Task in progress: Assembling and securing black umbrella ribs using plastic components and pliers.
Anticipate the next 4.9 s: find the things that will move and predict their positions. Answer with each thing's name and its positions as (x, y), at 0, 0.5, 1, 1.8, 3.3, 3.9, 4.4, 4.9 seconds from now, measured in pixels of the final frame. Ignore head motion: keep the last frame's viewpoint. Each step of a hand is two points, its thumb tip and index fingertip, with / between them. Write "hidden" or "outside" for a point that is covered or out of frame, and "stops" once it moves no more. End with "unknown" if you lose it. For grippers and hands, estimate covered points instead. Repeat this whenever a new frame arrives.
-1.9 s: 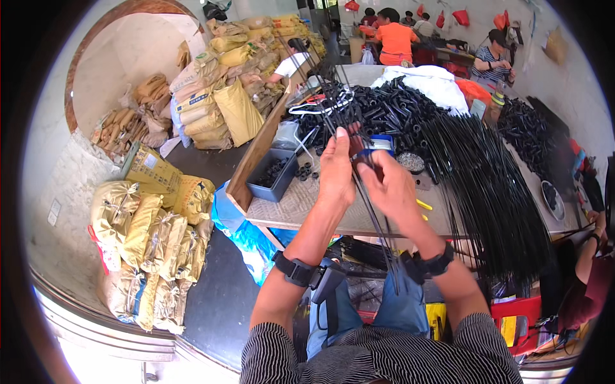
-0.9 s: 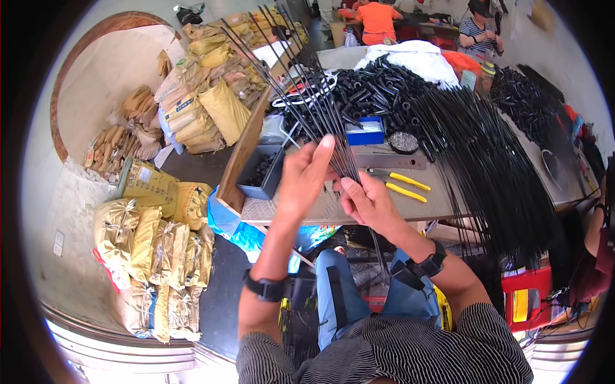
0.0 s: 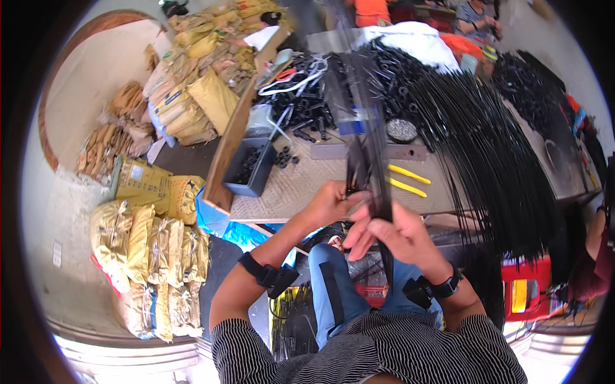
bundle of black umbrella ribs: (370, 173) (336, 203) (342, 207) (349, 192) (345, 205) (346, 208) (346, 206) (345, 211)
left hand: (363, 200)/(368, 195) (324, 180)/(338, 149) (351, 229)/(353, 188) (348, 226)/(355, 189) (356, 244)/(354, 196) (349, 244)/(355, 195) (354, 243)/(353, 193) (353, 249)/(352, 202)
right hand: (374, 222)/(355, 216) (347, 246)/(338, 244) (360, 249)/(364, 243) (364, 114)/(363, 115) (365, 143)/(363, 142) (370, 142)/(370, 143) (365, 115)/(365, 116) (368, 145)/(364, 145)

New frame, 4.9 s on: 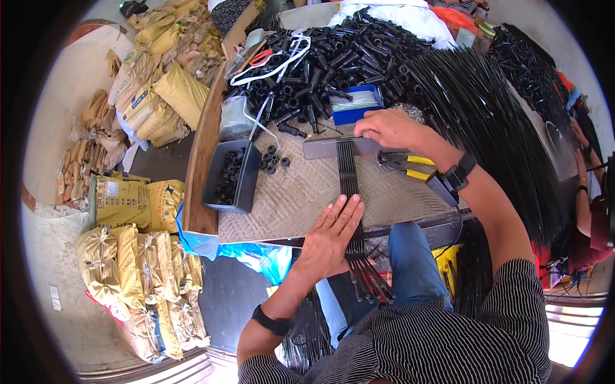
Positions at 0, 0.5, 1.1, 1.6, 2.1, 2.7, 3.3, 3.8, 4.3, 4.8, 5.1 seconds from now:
bundle of black umbrella ribs: (353, 216) hidden hidden hidden (354, 200) (355, 204) (372, 246) (372, 243) (368, 253) (377, 255) (400, 303)
thin silver wire: hidden hidden hidden hidden hidden hidden (397, 220) (398, 235) (363, 262) hidden hidden
right hand: (369, 133)/(364, 133) (375, 133)/(366, 134) (365, 133)/(362, 134) (355, 125)/(346, 116) (355, 103)/(354, 99) (438, 158)/(419, 140) (420, 224)/(409, 227) (424, 232)/(415, 227) (396, 257)/(382, 239) (440, 330)/(435, 323) (520, 366)/(520, 359)

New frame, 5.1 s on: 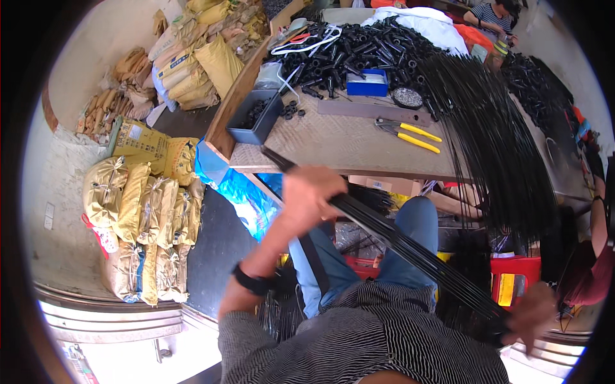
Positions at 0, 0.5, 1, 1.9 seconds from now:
bundle of black umbrella ribs: (375, 226) (354, 205) (361, 209) (359, 206)
left hand: (346, 201)/(333, 190) (354, 238)/(358, 225) (352, 233)/(345, 217) (364, 192)/(372, 185)
right hand: (503, 346)/(503, 336) (370, 278)/(364, 274) (359, 245)/(350, 239) (376, 178)/(377, 176)

